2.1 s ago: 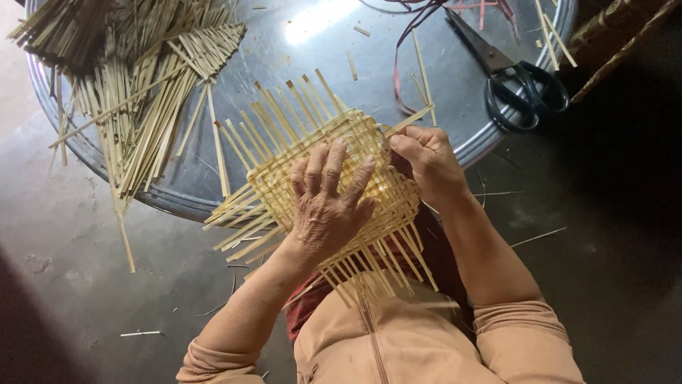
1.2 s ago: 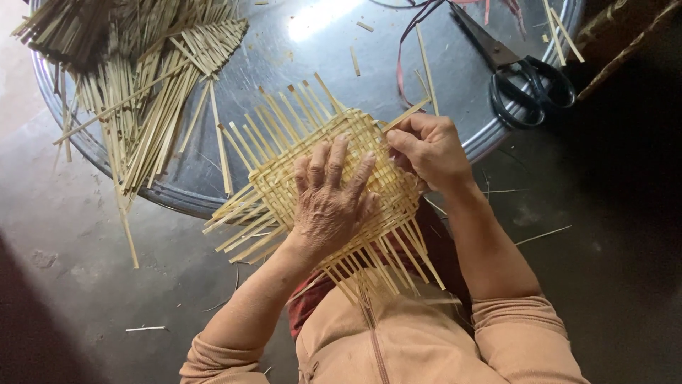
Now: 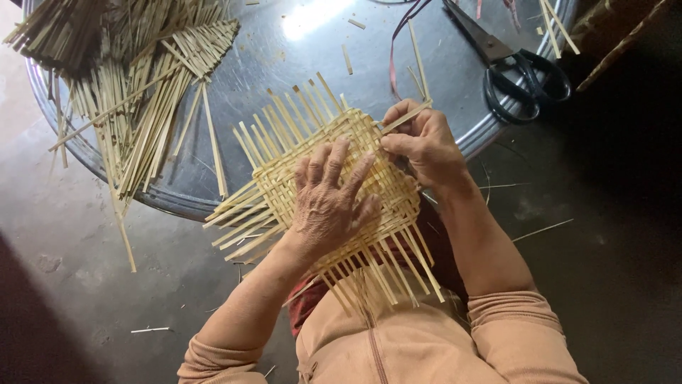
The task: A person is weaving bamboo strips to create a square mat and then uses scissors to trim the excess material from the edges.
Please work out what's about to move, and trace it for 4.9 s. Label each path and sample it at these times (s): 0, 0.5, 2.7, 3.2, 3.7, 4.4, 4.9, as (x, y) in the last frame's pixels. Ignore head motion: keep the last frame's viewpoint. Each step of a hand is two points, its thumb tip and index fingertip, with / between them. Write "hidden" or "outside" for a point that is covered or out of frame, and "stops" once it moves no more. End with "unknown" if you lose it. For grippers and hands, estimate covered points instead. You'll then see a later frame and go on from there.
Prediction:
square woven bamboo mat: (336, 189) (338, 193) (284, 146) (334, 125) (293, 163) (268, 155) (295, 149)
right hand: (382, 141)/(385, 122) (388, 140)/(389, 136) (415, 121)/(412, 132) (394, 171)/(387, 173) (367, 216)/(359, 218) (354, 216)/(353, 222) (357, 221)/(355, 223)

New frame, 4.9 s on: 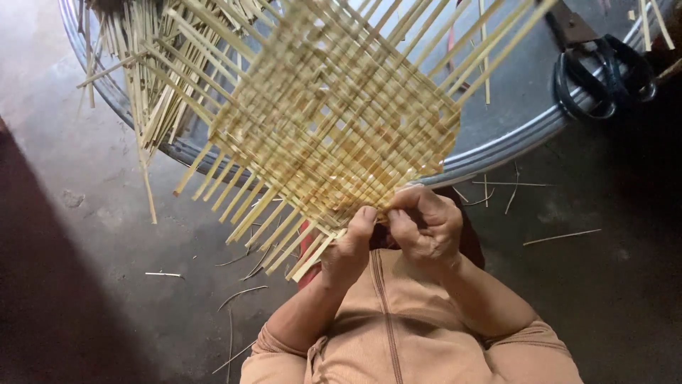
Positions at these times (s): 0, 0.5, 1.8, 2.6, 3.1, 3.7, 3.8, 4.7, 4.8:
square woven bamboo mat: (332, 119) (303, 127) (322, 122) (328, 124) (313, 122) (334, 127) (333, 123) (335, 132) (337, 130)
left hand: (368, 217)/(371, 204) (363, 220)/(362, 209) (376, 229)/(365, 219) (366, 224)/(361, 212) (369, 205)/(360, 201) (375, 197)/(374, 213) (377, 196)/(378, 214) (372, 204)/(383, 206) (370, 202)/(380, 211)
right hand: (393, 209)/(390, 211) (382, 210)/(379, 216) (379, 216)/(385, 225) (376, 214)/(379, 214) (379, 201)/(380, 211) (386, 204)/(377, 214) (389, 209)/(378, 211) (399, 230)/(384, 229) (392, 217)/(375, 219)

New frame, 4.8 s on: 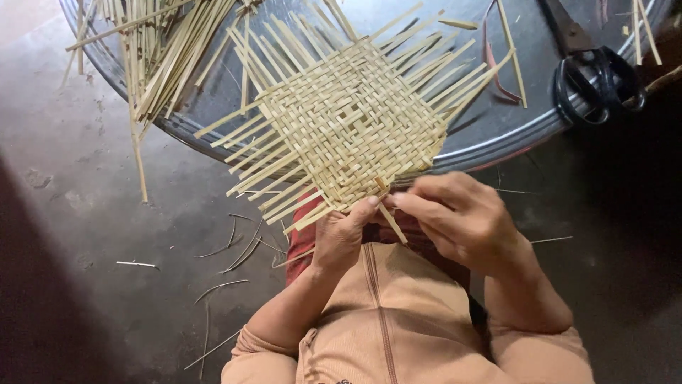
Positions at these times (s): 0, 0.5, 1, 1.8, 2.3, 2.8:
square woven bamboo mat: (352, 119) (333, 119) (342, 112) (340, 113) (339, 111) (322, 116)
left hand: (380, 193)/(389, 203) (377, 213)/(376, 211) (377, 212)/(377, 212) (373, 205)/(376, 207) (374, 197)/(379, 200) (370, 185)/(370, 202)
right hand: (410, 206)/(394, 207) (388, 188)/(385, 180) (392, 200)/(393, 204) (392, 202)/(390, 213) (391, 205)/(393, 215) (384, 206)/(377, 198)

